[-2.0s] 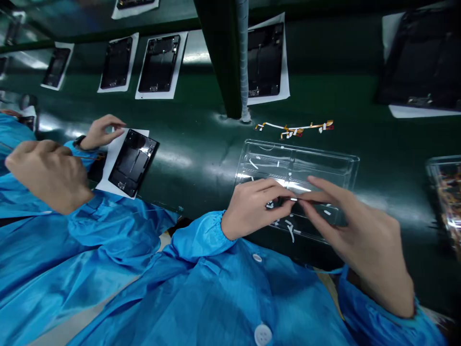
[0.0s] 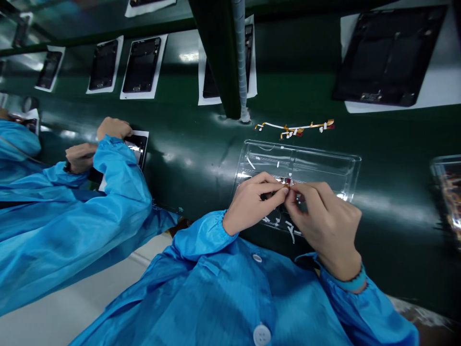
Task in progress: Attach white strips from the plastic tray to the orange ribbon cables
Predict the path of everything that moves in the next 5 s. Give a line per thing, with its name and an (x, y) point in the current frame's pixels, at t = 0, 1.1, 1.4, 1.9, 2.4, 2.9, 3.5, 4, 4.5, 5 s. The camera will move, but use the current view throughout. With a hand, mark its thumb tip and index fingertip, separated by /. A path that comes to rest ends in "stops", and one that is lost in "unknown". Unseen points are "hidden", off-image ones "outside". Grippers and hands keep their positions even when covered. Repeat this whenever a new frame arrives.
orange ribbon cable: (288, 184) (183, 158) stops
orange ribbon cable: (309, 128) (309, 128) (295, 130) (305, 127) (302, 175) (300, 186) (297, 190) (285, 183) (270, 174) (265, 176)
left hand: (289, 191)/(293, 192) (174, 165)/(166, 155) (220, 169)/(226, 164) (223, 171)/(229, 168) (294, 178)/(295, 170) (300, 188)/(303, 184) (289, 192)/(298, 186) (279, 181)/(283, 184) (251, 161)/(255, 165) (249, 162)/(254, 164)
right hand: (294, 196)/(292, 190) (317, 177)/(323, 166) (280, 135)/(286, 124) (303, 127)/(301, 126) (298, 185)/(299, 179) (305, 197)/(303, 194) (301, 199)/(299, 198) (287, 196)/(285, 186) (270, 191)/(268, 190) (261, 184)/(260, 182)

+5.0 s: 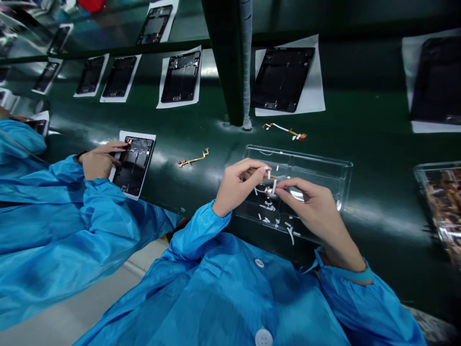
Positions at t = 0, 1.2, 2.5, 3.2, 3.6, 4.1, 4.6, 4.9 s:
orange ribbon cable: (274, 183) (279, 178) (285, 185) (278, 179) (290, 192) (295, 195) (330, 201) (319, 200)
left hand: (266, 170)/(269, 171) (266, 168)/(270, 166) (279, 187)/(282, 186) (262, 163)/(264, 167) (289, 192)/(292, 189) (288, 194)/(302, 188) (308, 211)/(306, 195) (314, 203)/(312, 200)
right hand: (277, 191)/(275, 189) (281, 194)/(276, 189) (287, 189)/(284, 189) (286, 200)/(284, 195) (293, 198)/(286, 195) (295, 199)/(290, 199) (331, 216)/(334, 175) (328, 204)/(317, 182)

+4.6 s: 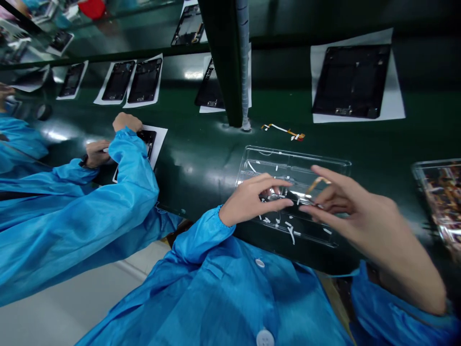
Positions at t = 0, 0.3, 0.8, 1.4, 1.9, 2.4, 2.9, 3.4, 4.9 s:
orange ribbon cable: (308, 192) (297, 192) (296, 190) (292, 186) (288, 183) (286, 181) (287, 180) (253, 182) (190, 162)
orange ribbon cable: (283, 130) (283, 130) (283, 130) (283, 130) (283, 130) (283, 130) (283, 130) (283, 130) (279, 188)
left hand: (290, 203)/(290, 189) (294, 195)/(294, 192) (299, 194)/(297, 193) (292, 190)/(288, 187) (287, 183)/(286, 182) (284, 185)/(289, 183) (282, 183)/(291, 185) (231, 172)/(234, 175) (268, 195)/(268, 185)
right hand: (309, 207)/(312, 169) (307, 196)/(298, 175) (302, 193)/(302, 193) (298, 189)/(297, 192) (291, 193)/(289, 197) (286, 194)/(281, 187) (289, 188)/(287, 184) (303, 192)/(313, 204) unknown

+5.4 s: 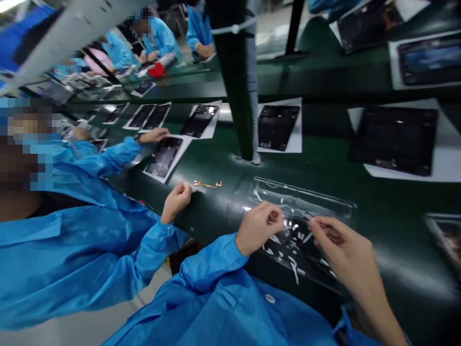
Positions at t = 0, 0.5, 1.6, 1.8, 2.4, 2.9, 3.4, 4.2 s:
orange ribbon cable: (297, 221) (300, 221) (303, 221) (300, 221) (311, 225) (307, 226) (311, 225) (299, 216)
left hand: (283, 220)/(286, 218) (290, 216)/(297, 209) (281, 201)/(286, 201) (293, 214)/(298, 214) (307, 221)/(307, 218) (292, 219)/(294, 221) (309, 228)/(309, 227) (295, 219)/(293, 222)
right hand: (307, 226)/(306, 225) (302, 220)/(299, 221) (308, 231)/(305, 230) (304, 232)/(301, 229) (312, 231)/(307, 226) (324, 233)/(318, 231) (314, 231)/(310, 203) (307, 221)/(303, 223)

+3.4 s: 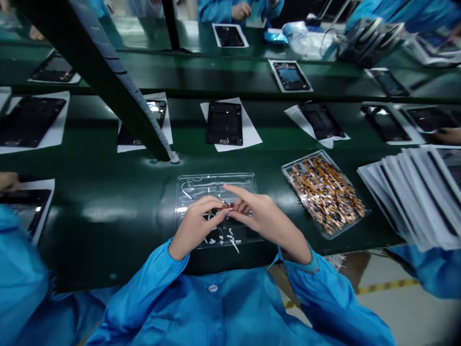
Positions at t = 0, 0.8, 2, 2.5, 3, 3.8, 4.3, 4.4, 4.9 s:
orange ribbon cable: (229, 207) (221, 203) (218, 198) (218, 200) (219, 199) (220, 200) (130, 199) (129, 199) (123, 201)
left hand: (227, 211)/(227, 209) (217, 207)/(217, 211) (210, 204)/(215, 209) (213, 206)/(215, 207) (213, 206)/(216, 208) (215, 208)/(215, 211) (113, 206)/(115, 209) unknown
right hand: (231, 212)/(222, 189) (225, 205)/(223, 208) (216, 208)/(212, 200) (217, 209)/(212, 202) (219, 208)/(216, 204) (223, 204)/(221, 207) (245, 210)/(249, 217) (252, 210)/(253, 216) (270, 214)/(276, 226)

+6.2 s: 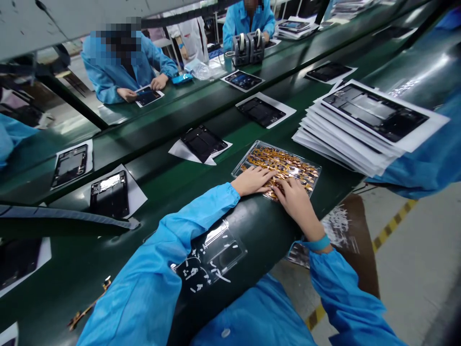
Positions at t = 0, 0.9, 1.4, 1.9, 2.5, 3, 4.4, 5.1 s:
bunch of orange ribbon cables: hidden hidden hidden hidden (281, 171) (279, 169) (173, 207) (197, 196)
left hand: (271, 189)/(275, 174) (271, 186)/(270, 183) (273, 187)/(270, 184) (270, 181)/(271, 181) (278, 167)/(278, 169) (276, 168)/(274, 172) (171, 207)/(165, 215) (195, 195)/(194, 185)
right hand: (274, 188)/(274, 182) (272, 195)/(274, 185) (278, 189)/(274, 187) (280, 189)/(277, 184) (285, 173)/(283, 172) (283, 174)/(283, 172) (188, 195)/(190, 190) (229, 183)/(229, 179)

